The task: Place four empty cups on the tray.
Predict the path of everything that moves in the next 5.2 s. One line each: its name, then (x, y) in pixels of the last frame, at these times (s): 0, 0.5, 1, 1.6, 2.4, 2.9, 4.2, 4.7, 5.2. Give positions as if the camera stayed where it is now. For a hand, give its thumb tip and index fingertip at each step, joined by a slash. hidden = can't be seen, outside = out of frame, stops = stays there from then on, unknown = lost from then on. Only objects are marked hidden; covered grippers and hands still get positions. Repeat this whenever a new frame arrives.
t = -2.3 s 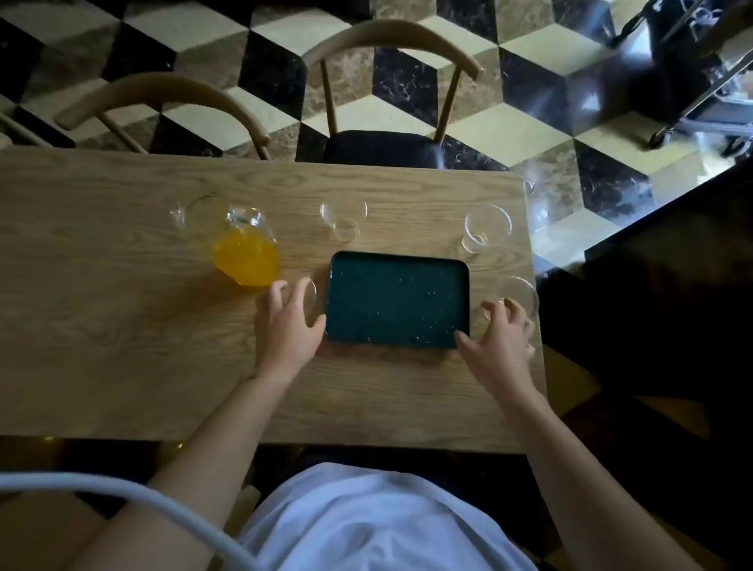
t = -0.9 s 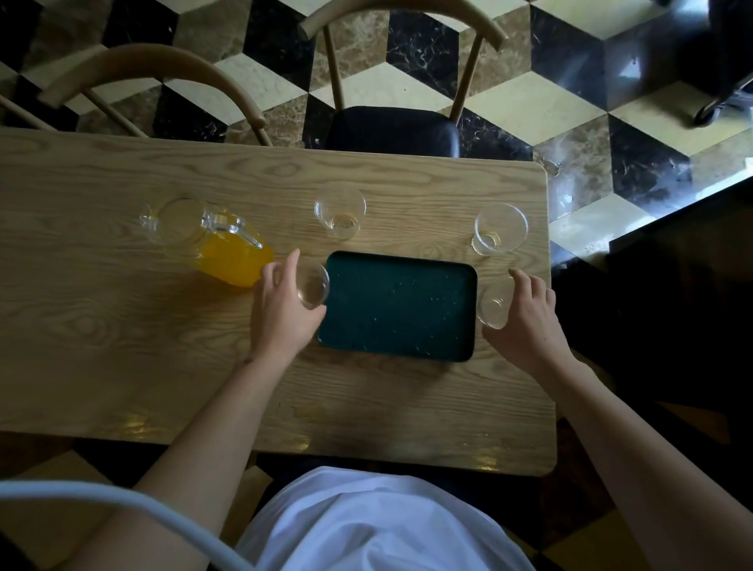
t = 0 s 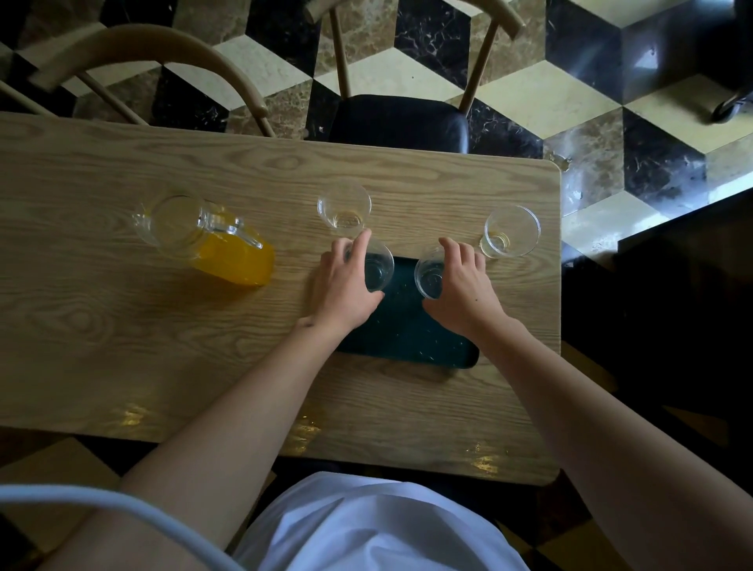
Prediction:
clear plastic cup: (346, 210) (346, 210) (346, 210) (350, 204) (327, 265) (330, 330) (370, 324) (369, 325) (364, 328)
clear plastic cup: (509, 232) (509, 232) (509, 232) (504, 230) (509, 278) (466, 346) (429, 330) stops
left hand: (381, 294)/(364, 231) (389, 286)/(366, 220) (359, 212)/(315, 174) (364, 226)/(346, 175) (351, 289)/(315, 234) (354, 355)/(321, 298) (389, 352)/(364, 283) (392, 353)/(360, 285) (309, 317)/(292, 292)
right hand: (430, 302)/(446, 239) (419, 296)/(448, 234) (477, 251)/(506, 203) (501, 260)/(503, 197) (490, 299)/(539, 243) (447, 369)/(491, 315) (406, 358)/(445, 296) (403, 363)/(445, 298) (420, 335)/(464, 290)

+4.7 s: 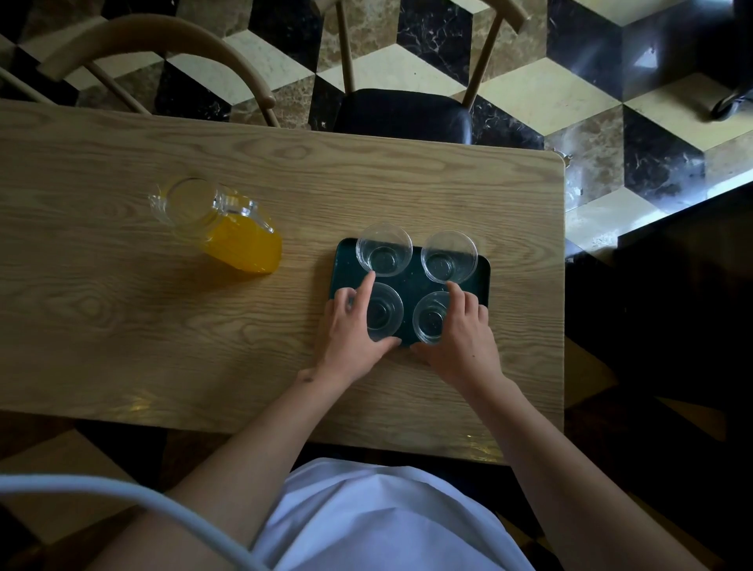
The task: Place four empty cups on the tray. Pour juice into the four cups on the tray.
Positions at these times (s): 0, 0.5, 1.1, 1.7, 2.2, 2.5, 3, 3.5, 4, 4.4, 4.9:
ribbed glass juice pitcher: (225, 227) (225, 227) (225, 227) (225, 227) (207, 232) (202, 229) (200, 235) (344, 298) (526, 391) (528, 414) (491, 415)
left hand: (400, 338)/(369, 271) (320, 299)/(303, 276) (128, 250)/(154, 239) (163, 226)/(204, 227) (149, 224)/(206, 230) (136, 226)/(199, 226) (110, 237)/(194, 222) (251, 279)/(328, 259) (437, 331)/(486, 328) (463, 351)/(500, 355) (426, 369)/(471, 371)
right hand: (411, 348)/(452, 284) (429, 319)/(472, 275) (291, 250)/(296, 209) (248, 195)/(243, 219) (207, 202)/(226, 253) (210, 210)/(214, 239) (229, 204)/(209, 257) (388, 294)/(366, 386) (601, 412)/(586, 481) (587, 382)/(579, 440) (515, 357)/(523, 410)

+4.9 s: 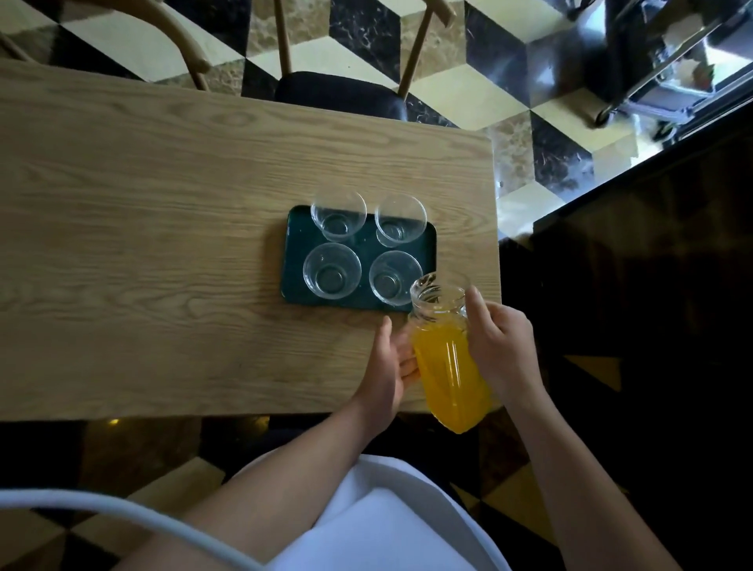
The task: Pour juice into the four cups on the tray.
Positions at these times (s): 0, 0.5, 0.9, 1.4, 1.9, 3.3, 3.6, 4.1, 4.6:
ribbed glass juice pitcher: (449, 353) (445, 358) (447, 361) (450, 360) (450, 360) (450, 358) (450, 358) (445, 344) (479, 304)
left hand: (387, 319)/(428, 319) (385, 322)/(415, 327) (386, 327)/(421, 334) (379, 334)/(419, 333) (383, 333)/(419, 332) (397, 343)/(426, 333) (397, 347)/(423, 333) (393, 326)/(415, 318) (424, 293)/(448, 277)
right hand: (470, 287)/(478, 339) (452, 278)/(465, 330) (446, 276)/(455, 321) (441, 271)/(451, 312) (436, 267)/(445, 308) (434, 266)/(450, 304) (436, 268)/(451, 305) (464, 270)/(470, 312) (491, 218)/(507, 256)

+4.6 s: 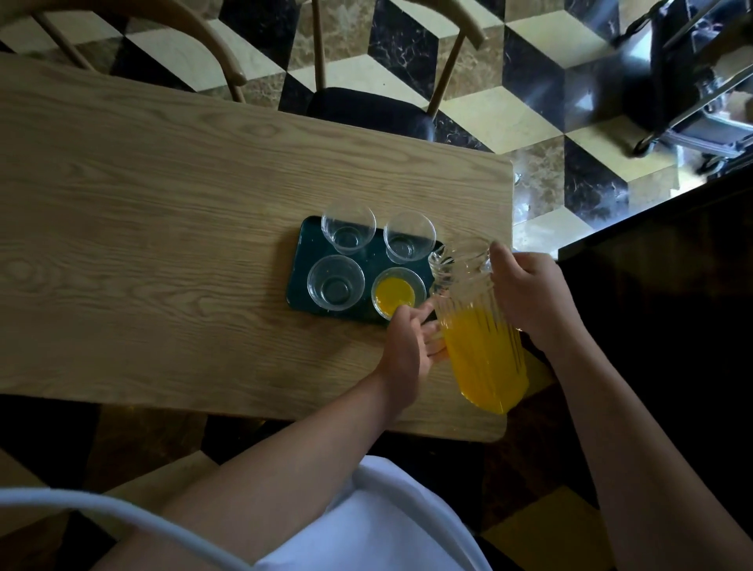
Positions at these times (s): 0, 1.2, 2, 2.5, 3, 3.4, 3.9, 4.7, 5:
ribbed glass juice pitcher: (478, 330) (473, 294) (476, 301) (477, 300) (477, 301) (478, 299) (475, 297) (460, 287) (451, 281)
left hand: (422, 313)/(448, 300) (420, 290)/(425, 278) (423, 297)/(435, 286) (423, 295)/(429, 285) (423, 295)/(430, 285) (423, 292)/(428, 285) (418, 291)/(422, 285) (401, 271)/(422, 265) (391, 269)/(415, 258)
right hand: (493, 244)/(506, 284) (457, 203)/(476, 230) (456, 211)/(470, 238) (453, 208)/(463, 240) (453, 210)/(465, 238) (454, 205)/(466, 236) (449, 202)/(460, 233) (468, 196)/(476, 218) (458, 186)/(475, 205)

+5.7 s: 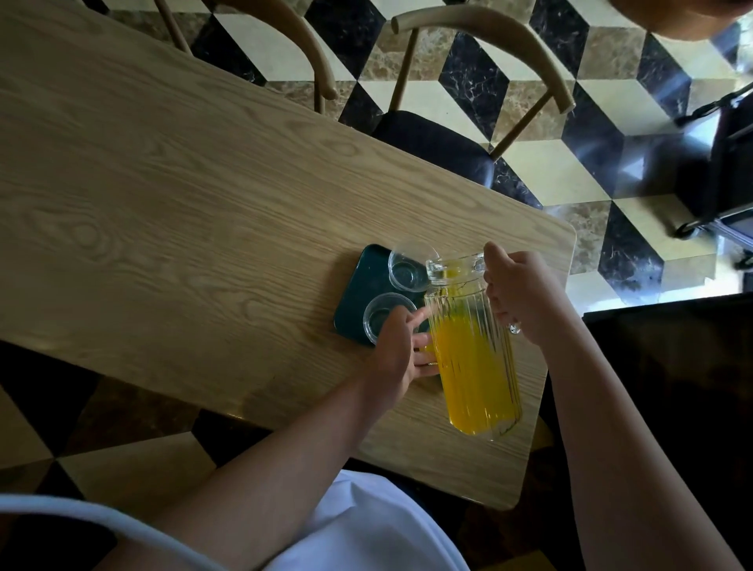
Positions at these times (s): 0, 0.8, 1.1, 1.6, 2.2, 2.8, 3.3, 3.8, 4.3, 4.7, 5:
ribbed glass juice pitcher: (472, 350) (458, 347) (462, 348) (465, 348) (465, 348) (465, 349) (456, 341) (455, 339) (441, 371) (423, 396) (423, 416)
left hand: (414, 319)/(432, 310) (402, 322)/(416, 318) (402, 326)/(416, 321) (405, 326)/(420, 324) (406, 329)/(414, 328) (407, 332)/(416, 329) (400, 320)/(410, 314) (396, 311)/(418, 303) (380, 341)/(413, 328) (371, 369)/(397, 354) (372, 389)/(405, 373)
right hand: (488, 252)/(493, 276) (459, 247)/(461, 271) (458, 247)/(461, 273) (456, 248)/(460, 272) (458, 246)/(460, 271) (456, 250)/(461, 269) (465, 246)/(465, 270) (475, 248)/(482, 265) (470, 280)/(474, 325) (449, 324)/(450, 379) (441, 334)/(440, 381)

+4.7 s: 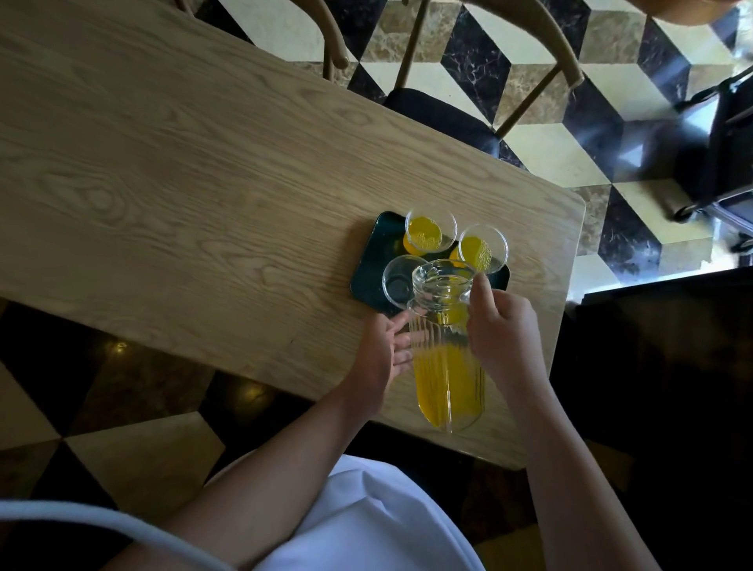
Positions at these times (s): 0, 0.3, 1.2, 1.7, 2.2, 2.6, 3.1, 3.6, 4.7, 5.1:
ribbed glass juice pitcher: (447, 347) (446, 369) (456, 382) (458, 382) (458, 380) (455, 378) (456, 376) (462, 376) (479, 368) (481, 365)
left hand: (392, 327)/(416, 314) (393, 347)/(424, 332) (401, 354)/(413, 346) (401, 353)/(413, 346) (401, 353)/(416, 345) (399, 352)/(413, 345) (399, 351)/(409, 344) (406, 352)/(414, 346) (420, 345)/(430, 338) (418, 345)/(428, 336)
right hand: (477, 271)/(478, 324) (466, 285)/(465, 331) (460, 282)/(460, 319) (455, 276)/(461, 313) (449, 274)/(454, 302) (447, 271)/(451, 300) (444, 266)/(450, 295) (448, 265)/(452, 292) (463, 256)/(469, 283) (462, 250)/(472, 284)

